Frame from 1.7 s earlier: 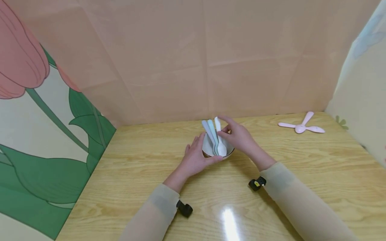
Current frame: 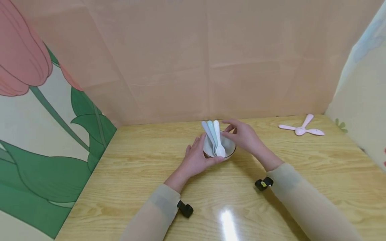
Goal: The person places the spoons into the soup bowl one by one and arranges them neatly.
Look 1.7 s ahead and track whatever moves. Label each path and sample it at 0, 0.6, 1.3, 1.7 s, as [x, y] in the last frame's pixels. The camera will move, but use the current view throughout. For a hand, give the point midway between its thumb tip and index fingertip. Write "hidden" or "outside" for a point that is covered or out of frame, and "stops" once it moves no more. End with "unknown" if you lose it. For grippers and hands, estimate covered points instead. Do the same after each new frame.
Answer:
right hand: [229, 128] [244, 124] [271, 118] [285, 113]

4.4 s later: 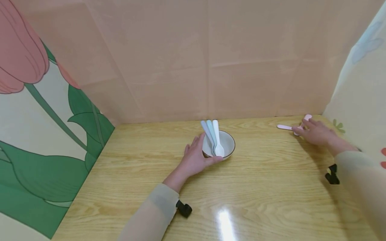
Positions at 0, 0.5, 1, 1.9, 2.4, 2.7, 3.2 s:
small pink plastic spoon: [302, 125] [300, 125] [297, 128] [292, 134] stops
large pink plastic spoon: [290, 128] [290, 129] [288, 133] [295, 144] stops
right hand: [305, 125] [302, 128] [300, 133] [298, 131] [303, 126] [303, 128] [298, 134]

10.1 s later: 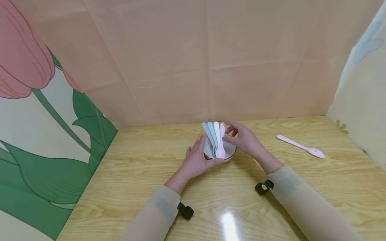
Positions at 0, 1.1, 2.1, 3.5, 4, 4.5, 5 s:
right hand: [231, 130] [234, 130] [253, 128] [300, 134] [305, 139] [306, 142] [305, 144]

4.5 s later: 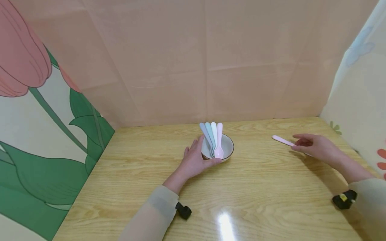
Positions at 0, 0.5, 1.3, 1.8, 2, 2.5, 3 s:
large pink plastic spoon: [294, 146] [295, 146] [295, 149] [296, 148] [296, 147] [295, 147] [285, 142]
right hand: [301, 142] [300, 144] [300, 146] [301, 144] [301, 143] [299, 142] [290, 134]

